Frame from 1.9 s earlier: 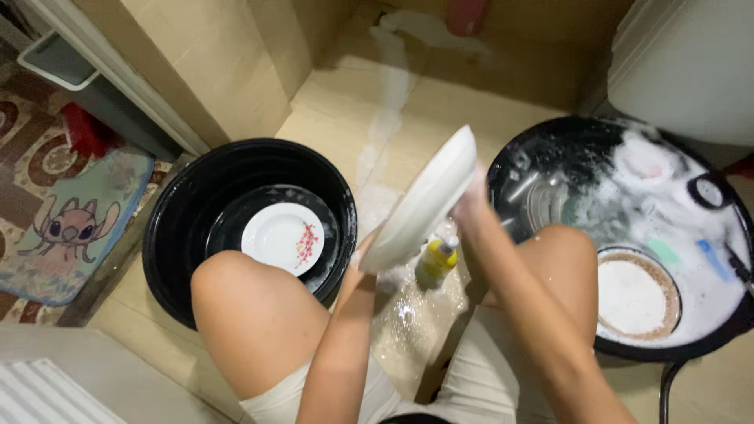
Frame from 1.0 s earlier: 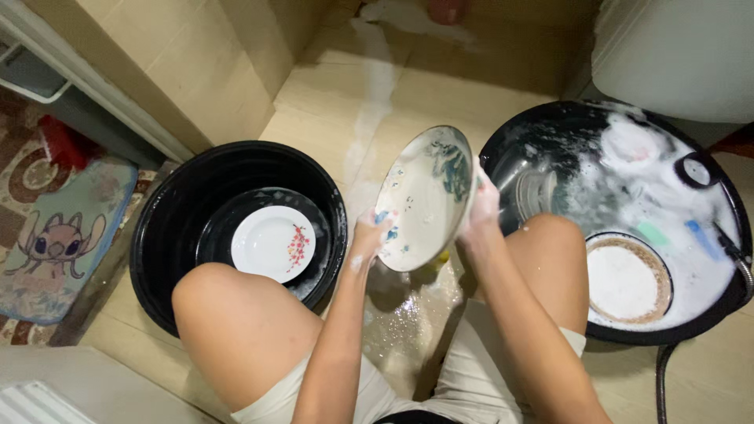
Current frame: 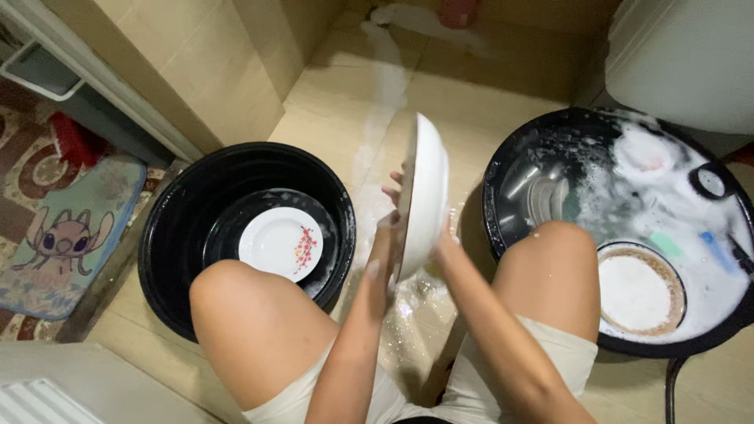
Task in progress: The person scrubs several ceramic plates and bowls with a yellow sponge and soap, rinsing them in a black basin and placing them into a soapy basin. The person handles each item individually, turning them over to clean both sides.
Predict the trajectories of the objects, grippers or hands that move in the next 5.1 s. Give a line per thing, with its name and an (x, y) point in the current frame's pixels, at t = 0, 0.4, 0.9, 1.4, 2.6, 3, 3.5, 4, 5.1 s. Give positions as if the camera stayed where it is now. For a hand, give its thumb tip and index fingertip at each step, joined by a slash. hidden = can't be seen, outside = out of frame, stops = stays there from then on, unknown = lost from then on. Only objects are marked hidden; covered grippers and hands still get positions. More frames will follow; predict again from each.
blue leaf-patterned ceramic dish: (422, 197) (396, 174) (407, 182) (418, 220) (488, 147) (498, 172) (536, 169) (571, 152) (571, 152)
yellow sponge: (469, 172) (470, 152) (470, 128) (400, 159) (582, 162) (567, 160) (557, 163) (491, 166) (404, 197)
left hand: (409, 213)/(411, 216) (362, 199)/(364, 205) (347, 183)/(339, 168) (369, 199)/(373, 181) (467, 136)/(463, 129) (484, 167)/(480, 162) (510, 189)/(511, 190) (356, 168)/(357, 157) (272, 271)/(250, 286)
right hand: (424, 176)/(408, 166) (444, 213)/(426, 201) (443, 142)/(461, 130) (407, 170)/(395, 157) (571, 140)/(580, 134) (560, 142)/(556, 137) (548, 147)/(545, 143) (474, 156)/(472, 157) (385, 200)/(386, 195)

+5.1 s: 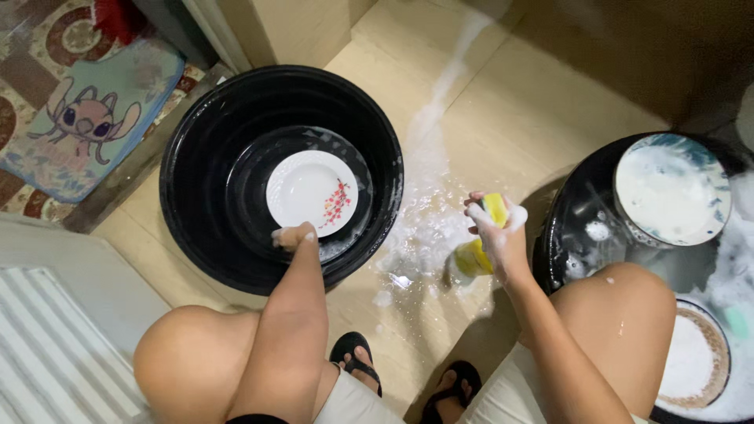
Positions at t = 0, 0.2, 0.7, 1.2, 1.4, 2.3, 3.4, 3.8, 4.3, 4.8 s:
yellow sponge: (495, 210) (496, 213) (489, 210) (502, 211) (513, 209) (420, 229) (443, 241) (449, 244) (473, 238) (529, 235)
white plate with red flowers: (312, 194) (311, 194) (311, 194) (324, 193) (339, 170) (426, 221) (456, 207) (480, 205) (481, 207) (494, 217)
yellow dish soap bottle: (472, 259) (472, 259) (472, 259) (472, 259) (472, 259) (498, 276) outside stops
left hand: (301, 227)/(276, 236) (297, 228)/(272, 234) (299, 222)/(280, 229) (299, 191)/(286, 179) (318, 163)/(307, 155) (389, 209)/(383, 199) (390, 195)/(402, 193) (407, 193)/(419, 194) (411, 190)/(422, 198) (425, 191)/(431, 210)
right hand: (471, 207)/(471, 199) (471, 209)/(472, 202) (464, 209)/(466, 201) (475, 209)/(478, 199) (494, 205)/(493, 194) (509, 220)/(516, 215) (440, 244)/(436, 221) (449, 244)/(457, 223) (470, 244)/(466, 221) (491, 241)/(512, 203)

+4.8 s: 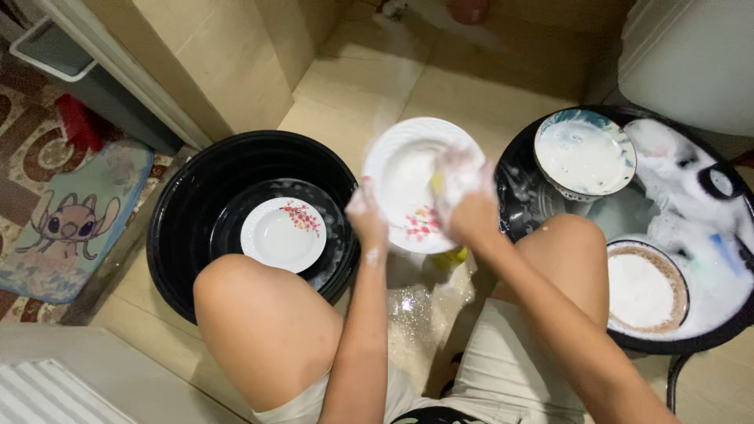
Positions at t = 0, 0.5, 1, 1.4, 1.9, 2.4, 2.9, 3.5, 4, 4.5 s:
yellow sponge: (443, 184) (457, 166) (430, 156) (416, 172) (423, 155) (422, 154) (441, 136) (453, 137) (419, 159) (420, 164)
white plate with red flowers: (424, 185) (426, 192) (451, 211) (451, 214) (446, 203) (448, 205) (445, 200) (448, 204) stops
left hand: (366, 180)/(378, 195) (386, 176)/(387, 186) (414, 203)/(412, 199) (415, 199)/(414, 198) (408, 191)/(408, 193) (412, 197)/(413, 198) stops
right hand: (419, 197)/(422, 164) (440, 174)/(465, 136) (419, 145)/(431, 119) (409, 160)/(417, 149) (418, 143)/(421, 140) (412, 148)/(416, 147) (431, 126)/(431, 133) (438, 134)/(438, 139) (422, 145)/(424, 145) (416, 144)/(419, 145)

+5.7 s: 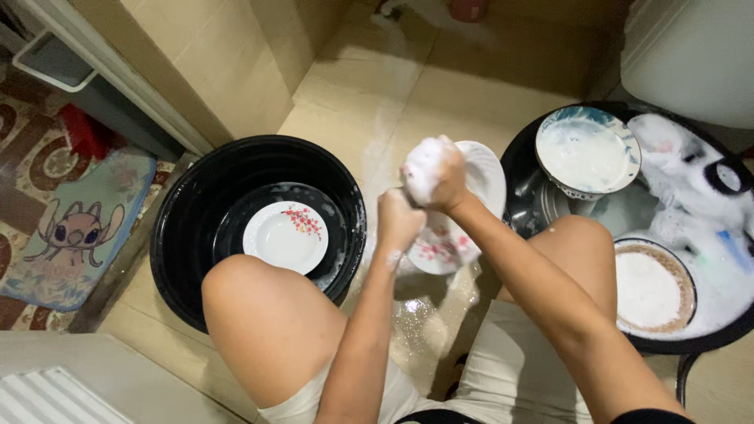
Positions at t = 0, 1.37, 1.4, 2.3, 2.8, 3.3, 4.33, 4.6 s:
yellow sponge: (421, 172) (408, 187) (402, 202) (523, 146) (442, 143) (404, 187) (409, 178) (407, 203)
white plate with red flowers: (455, 208) (433, 184) (428, 181) (437, 173) (441, 197) (430, 204) (439, 194) (419, 187)
left hand: (418, 208)/(421, 201) (383, 177)/(392, 205) (376, 176)/(387, 205) (378, 175)/(365, 164) (376, 173)/(396, 206) (373, 180)/(388, 211) (379, 179)/(396, 184) (365, 182)/(385, 181)
right hand: (418, 158)/(422, 156) (411, 214)/(409, 206) (405, 221)/(402, 212) (500, 145)/(501, 147) (428, 151)/(450, 132) (397, 171)/(402, 160) (396, 193)/(400, 169) (386, 217)/(387, 206)

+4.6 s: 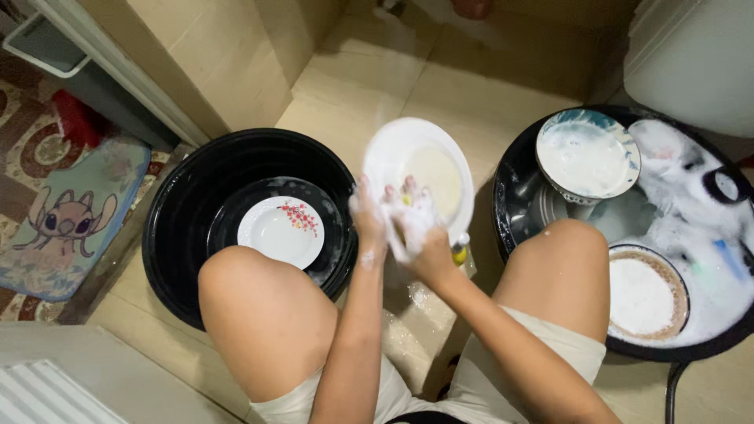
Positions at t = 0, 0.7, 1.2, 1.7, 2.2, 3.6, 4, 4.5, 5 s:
yellow sponge: (408, 201) (453, 140) (442, 148) (455, 137) hidden hidden (430, 170) (483, 144) (533, 140)
white plate with red flowers: (418, 185) (438, 200) (435, 191) (434, 194) (443, 203) (440, 192) (422, 185) (440, 195) (443, 207)
left hand: (364, 178)/(384, 178) (380, 179)/(391, 177) (367, 172)/(389, 183) (373, 174)/(384, 177) (375, 178)/(396, 195) (368, 169)/(384, 157) (351, 181)/(380, 173) (377, 189)/(388, 177) (394, 182)/(402, 220)
right hand: (386, 215)/(387, 203) (448, 146)/(449, 128) (436, 158)/(440, 130) (458, 132)/(474, 104) (421, 144)/(433, 110) (453, 129)/(473, 96) (424, 168)/(439, 133) (468, 152)/(478, 127) (431, 159)/(431, 148)

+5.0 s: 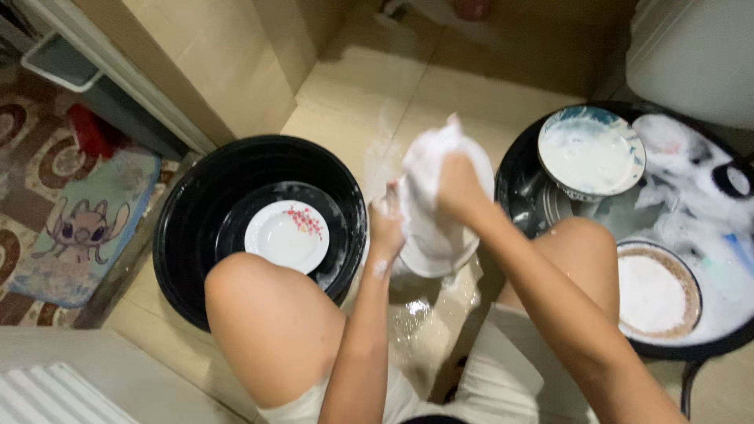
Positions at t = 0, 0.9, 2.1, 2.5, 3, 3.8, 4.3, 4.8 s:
yellow sponge: (534, 138) (624, 131) (632, 165) (417, 168) (395, 195) (414, 190) (397, 215) (392, 228)
white plate with red flowers: (445, 206) (549, 134) hidden hidden hidden hidden hidden hidden
white plate with red flowers: (286, 238) (286, 238) (286, 238) (286, 238) (276, 228) (284, 165) (403, 206) (391, 216)
left hand: (395, 182)/(405, 220) (398, 181)/(400, 170) (407, 184)/(411, 182) (331, 174)/(331, 177) (278, 255)/(274, 260) (277, 182)/(269, 175) (355, 194)/(359, 195) (347, 204)/(351, 208)
right hand: (432, 159)/(432, 148) (613, 112)/(617, 109) (612, 170)/(616, 159) (402, 175)/(404, 166) (379, 200)/(379, 193) (402, 188)/(405, 182) (407, 173)/(407, 158) (457, 198)/(463, 203)

